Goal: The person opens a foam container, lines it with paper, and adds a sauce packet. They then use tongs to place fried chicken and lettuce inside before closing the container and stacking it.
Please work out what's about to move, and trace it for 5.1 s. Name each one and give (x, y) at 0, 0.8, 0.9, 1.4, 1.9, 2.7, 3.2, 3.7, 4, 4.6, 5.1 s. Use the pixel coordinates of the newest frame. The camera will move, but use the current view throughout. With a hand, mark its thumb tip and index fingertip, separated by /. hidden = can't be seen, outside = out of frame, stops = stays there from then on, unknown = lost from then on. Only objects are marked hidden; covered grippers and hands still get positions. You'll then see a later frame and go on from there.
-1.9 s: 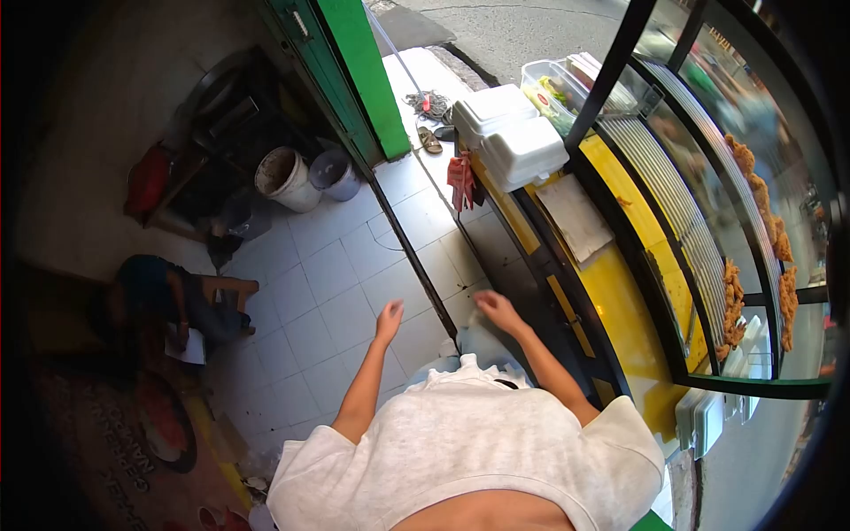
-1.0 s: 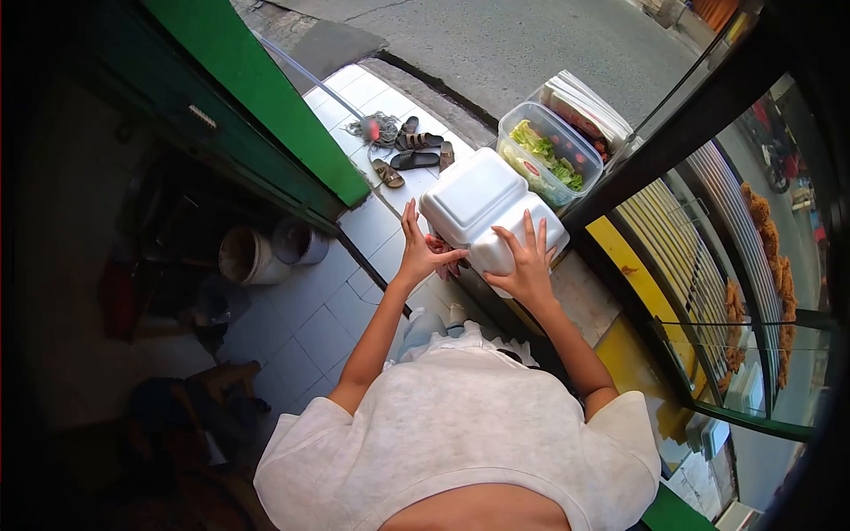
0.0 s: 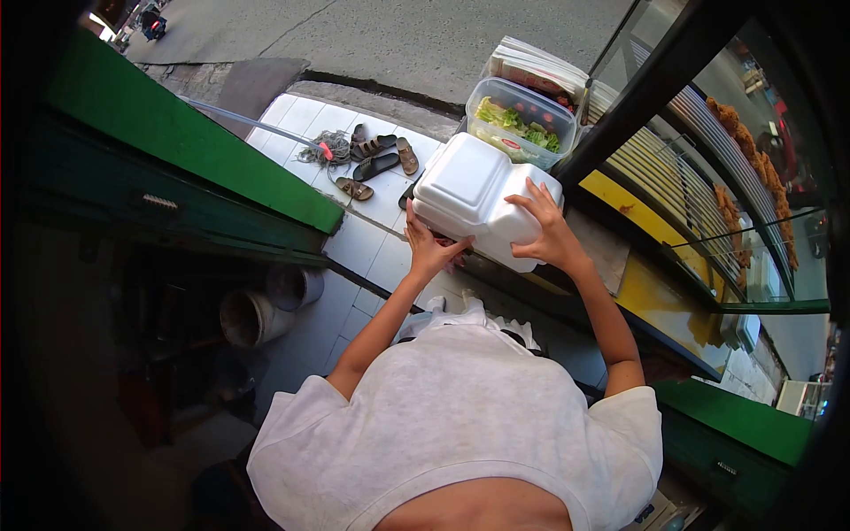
white foam clamshell container: (491, 194) (505, 179) (508, 184) (508, 169) (490, 198) (494, 194) (497, 194) (509, 178) (512, 182) (509, 176) (490, 189)
brown paper liner sheet: (600, 255) (600, 255) (600, 255) (600, 255) (600, 255) (594, 250) (601, 230) (524, 226) (522, 224) (513, 227) (498, 247)
left hand: (471, 241)/(406, 201) (470, 242)/(404, 203) (471, 242)/(405, 203) (438, 216)/(385, 161) (442, 197)/(437, 156) (463, 196)/(455, 159) (469, 202)/(459, 166) (468, 182)/(463, 152) (471, 179)/(463, 151) (479, 193)/(459, 149) (454, 215)/(429, 167)
right hand: (517, 247)/(510, 202) (540, 238)/(525, 223) (548, 237)/(535, 223) (556, 228)/(574, 192) (564, 251)/(568, 234) (573, 272)/(578, 259) (615, 253)/(618, 248) (503, 265)/(508, 255) (501, 264)/(501, 253) (505, 232)/(503, 210) (536, 242)/(530, 219)

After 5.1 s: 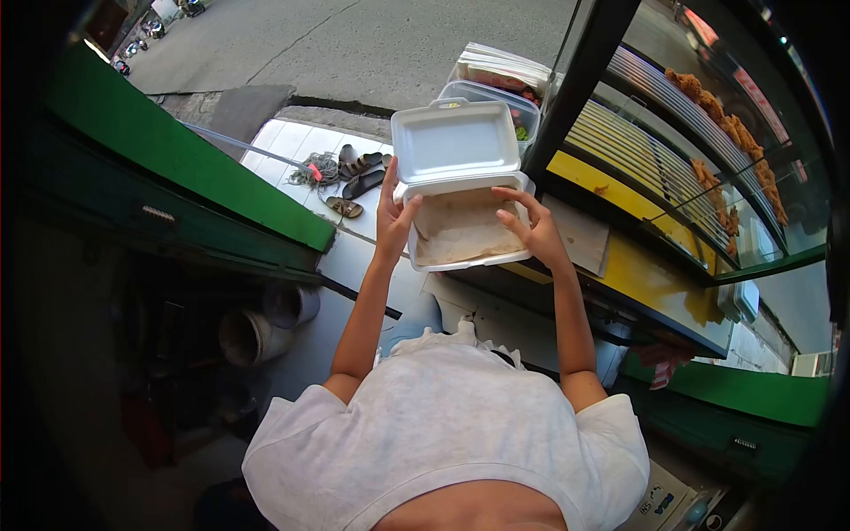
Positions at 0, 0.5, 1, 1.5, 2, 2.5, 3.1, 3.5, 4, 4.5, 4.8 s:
white foam clamshell container: (462, 182) (388, 115) (383, 85) (385, 85) (392, 82) (398, 80) (407, 82) (426, 107) (565, 333) (651, 367) (686, 333)
brown paper liner sheet: (466, 226) (389, 128) (374, 87) (373, 81) (378, 80) (382, 81) (384, 87) (395, 108) (548, 374) (651, 404) (695, 361)
black and red sauce packet: hidden hidden hidden hidden hidden (480, 76) (402, 107) (425, 143) (535, 362) (626, 392) (667, 357)
left hand: (422, 198)/(396, 159) (353, 130)/(334, 105) (348, 99)/(336, 76) (352, 94)/(343, 75) (357, 91)/(350, 72) (363, 89)/(355, 66) (372, 92)/(363, 67) (378, 110)/(375, 76) (533, 303)/(553, 260) (628, 341)/(645, 311) (670, 310)/(683, 287)
right hand: (501, 216)/(495, 197) (474, 89)/(474, 79) (478, 74)/(469, 72) (484, 97)/(483, 84) (475, 89)/(491, 100) (480, 80)/(484, 80) (407, 106)/(416, 89) (436, 129)/(436, 117) (570, 374)/(590, 359) (646, 411)/(663, 400) (719, 347)/(733, 339)

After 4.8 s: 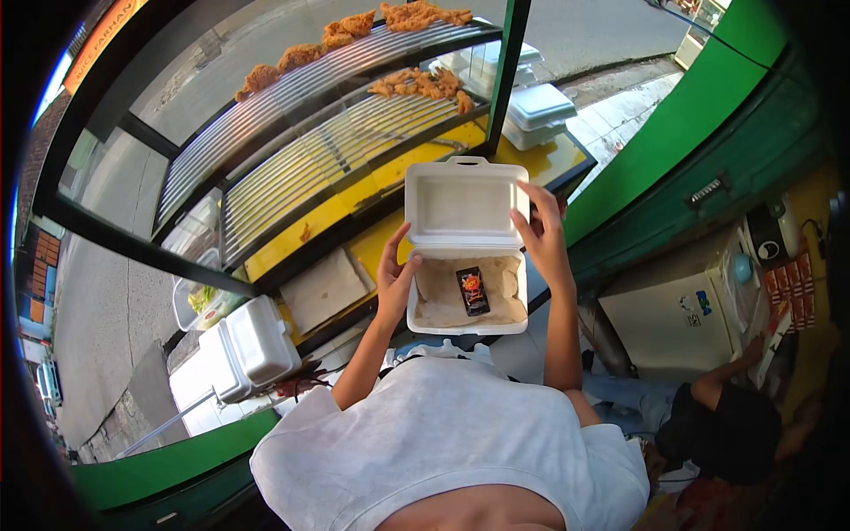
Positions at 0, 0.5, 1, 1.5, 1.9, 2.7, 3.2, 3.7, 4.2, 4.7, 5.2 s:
white foam clamshell container: (466, 248) (474, 209) (475, 214) (463, 219) (447, 229) (415, 247) (401, 255) (412, 247) (420, 245) (422, 246) (430, 244)
brown paper liner sheet: (466, 291) (479, 246) (497, 247) (491, 247) (475, 260) (447, 273) (434, 278) (443, 272) (449, 270) (449, 273) (456, 272)
black and red sauce packet: (473, 291) (483, 242) (500, 241) (492, 243) (476, 255) (449, 269) (434, 274) (443, 266) (450, 264) (450, 267) (457, 267)
sliding glass display door: (412, 86) (412, 86) (399, 76) (344, 111) (306, 135) (281, 146) stops
metal tongs with green handle: hidden hidden hidden hidden (484, 104) (484, 104) (415, 128) (467, 160) (479, 173) (514, 172) (449, 105)
left hand: (419, 260)/(409, 226) (435, 223)/(429, 201) (446, 245)/(433, 227) (441, 256)/(414, 239) (422, 265)/(394, 248) (397, 289)/(371, 274) (383, 296)/(362, 282) (392, 286)/(372, 271) (396, 282)/(379, 266) (398, 282)/(380, 265) (404, 279)/(387, 262)
right hand: (514, 215)/(520, 186) (490, 89)/(486, 74) (470, 100)/(460, 81) (431, 119)/(416, 98) (395, 142)/(377, 119) (384, 171)/(366, 141) (428, 176)/(425, 151) (463, 189)/(470, 175) (467, 206)/(479, 155) (513, 186)/(513, 167) (427, 115)/(437, 97)

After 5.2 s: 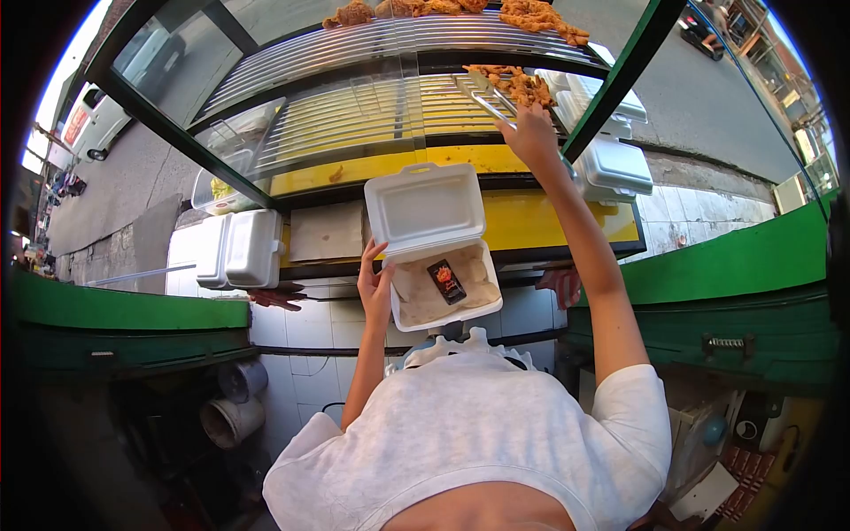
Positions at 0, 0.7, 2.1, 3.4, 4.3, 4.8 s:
white foam clamshell container: (433, 247) (424, 244) (424, 251) (432, 251) (458, 235) (460, 235)
brown paper liner sheet: (442, 285) (436, 282) (437, 289) (445, 288) (467, 266) (466, 269)
black and red sauce packet: (446, 281) (440, 278) (441, 285) (449, 285) (465, 261) (467, 270)
metal tongs with green handle: (515, 125) (525, 102) (564, 125) (532, 151) (516, 269) (515, 266)
fried chicken piece: hidden (480, 72) (479, 114) (460, 120) (445, 268) (446, 274)
left hand: (393, 266)/(386, 243) (385, 267)/(375, 245) (386, 272)/(377, 249) (395, 271)/(385, 250) (422, 245)/(416, 229) (420, 243)/(417, 228)
right hand: (496, 121)/(516, 107) (500, 93)/(505, 86) (561, 117)/(557, 101) (543, 155)/(529, 132) (531, 266)/(514, 256) (531, 272)/(511, 246)

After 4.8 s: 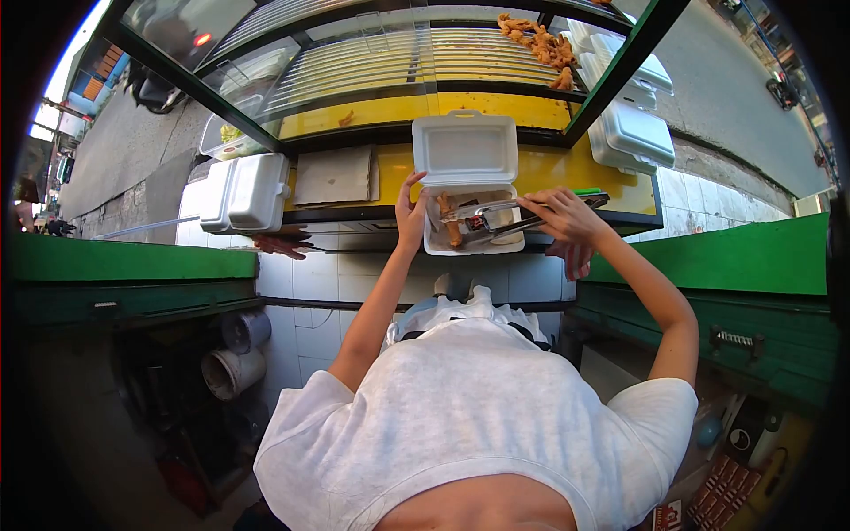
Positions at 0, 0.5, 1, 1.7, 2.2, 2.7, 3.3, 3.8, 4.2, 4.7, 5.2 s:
white foam clamshell container: (469, 183) (470, 190) (468, 185) (464, 182) (413, 202) (281, 283) (190, 291) (168, 218) (172, 173) (184, 151) (184, 142)
brown paper liner sheet: (473, 219) (471, 225) (472, 220) (468, 218) (429, 239) (316, 303) (211, 307) (180, 236) (177, 194) (183, 173) (183, 164)
black and red sauce packet: (474, 220) (475, 221) (476, 220) (475, 221) (435, 235) (316, 297) (212, 303) (181, 232) (179, 191) (185, 171) (185, 162)
metal tongs with green handle: (523, 215) (516, 213) (518, 210) (516, 197) (525, 206) (372, 199) (210, 219) (190, 154) (213, 138) (227, 124) (191, 131)
fried chicken piece: (450, 222) (441, 229) (439, 228) (438, 218) (402, 246) (299, 324) (203, 324) (170, 249) (167, 201) (173, 175) (174, 167)
pale green leaf piece: hidden hidden hidden hidden hidden hidden hidden hidden hidden (215, 117) (184, 120)
left hand: (427, 189)/(424, 173) (427, 188)/(426, 175) (428, 188)/(428, 176) (423, 186)/(424, 174) (374, 225)/(367, 211) (270, 324)/(260, 317) (184, 323)/(180, 318) (155, 245)/(151, 240) (156, 193)/(156, 186) (166, 162)/(169, 154) (168, 153)/(170, 146)
right hand: (541, 228)/(521, 198) (529, 225)/(505, 196) (533, 217)/(510, 199) (532, 204)/(509, 192) (544, 214)/(527, 198) (399, 227)/(381, 195) (227, 244)/(221, 201) (191, 175)/(202, 140) (210, 151)/(215, 125) (223, 131)/(229, 119) (187, 140)/(195, 125)

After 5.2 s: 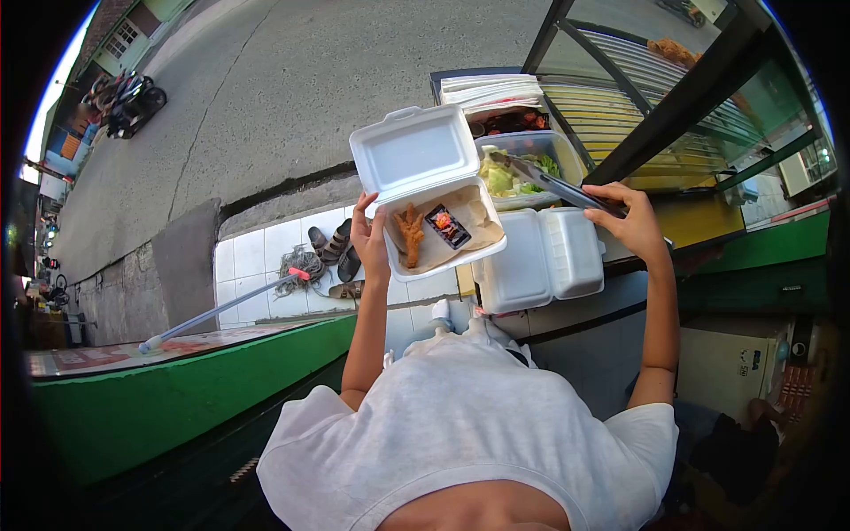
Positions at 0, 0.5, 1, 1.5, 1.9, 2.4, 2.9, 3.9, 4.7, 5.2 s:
white foam clamshell container: (428, 190) (433, 191) (428, 193) (427, 190) (431, 188) (418, 195) (505, 240) (707, 301) (710, 248) (711, 243)
brown paper liner sheet: (442, 230) (450, 228) (446, 232) (445, 227) (449, 230) (436, 238) (498, 296) (693, 331) (710, 277) (715, 269)
black and red sauce packet: (448, 226) (453, 226) (449, 228) (446, 223) (456, 231) (434, 237) hidden hidden hidden hidden
metal tongs with green handle: (578, 196) (593, 182) (565, 166) (591, 185) (565, 206) (555, 205) (631, 274) (730, 349) (721, 207) (702, 180)
fried chicken piece: (410, 234) (419, 235) (416, 240) (414, 233) (418, 231) (404, 239) (468, 280) (687, 316) (702, 272) (708, 271)
pale green leaf piece: (494, 161) (468, 214) (465, 215) (463, 211) (469, 205) (456, 217) (530, 290) (703, 331) (716, 270) (720, 258)
bright green lettuce leaf: hidden hidden (524, 164) (499, 146) (454, 215) (438, 230) (505, 289) (696, 327) (711, 273) (715, 265)
left hand: (381, 209)/(376, 194) (389, 212)/(382, 198) (383, 217)/(378, 205) (382, 210)/(375, 198) (386, 207)/(380, 194) (371, 217)/(367, 204) (449, 240)/(447, 223) (692, 290)/(694, 281) (698, 253)/(697, 244) (702, 260)/(699, 252)
right hand: (589, 214)/(586, 190) (591, 201)/(590, 170) (567, 173)/(563, 166) (592, 195)/(589, 173) (565, 225)/(558, 191) (563, 223)/(558, 193) (625, 303)/(643, 284) (723, 363)/(735, 353) (719, 212)/(723, 196) (698, 182)/(694, 177)

